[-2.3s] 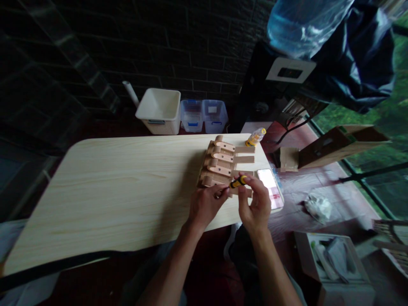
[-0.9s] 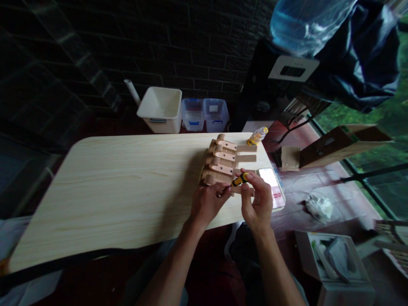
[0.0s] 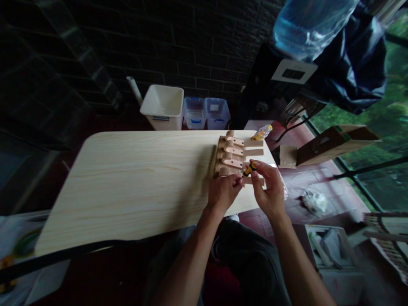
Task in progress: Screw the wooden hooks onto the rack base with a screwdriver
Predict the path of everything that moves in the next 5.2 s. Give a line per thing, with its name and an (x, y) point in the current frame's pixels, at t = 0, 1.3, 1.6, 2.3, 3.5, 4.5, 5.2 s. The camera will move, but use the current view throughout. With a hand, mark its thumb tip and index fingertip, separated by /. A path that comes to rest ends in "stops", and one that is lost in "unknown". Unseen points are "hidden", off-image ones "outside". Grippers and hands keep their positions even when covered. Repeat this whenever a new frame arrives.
yellow and black screwdriver: (249, 169) (257, 166) (256, 166) (257, 169) (256, 169) (257, 168) (259, 167)
right hand: (252, 176)/(254, 167) (261, 168)/(261, 163) (258, 170)/(260, 163) (257, 176)/(263, 166) (256, 177)/(263, 168) (257, 175)/(264, 165) (259, 173)/(265, 166)

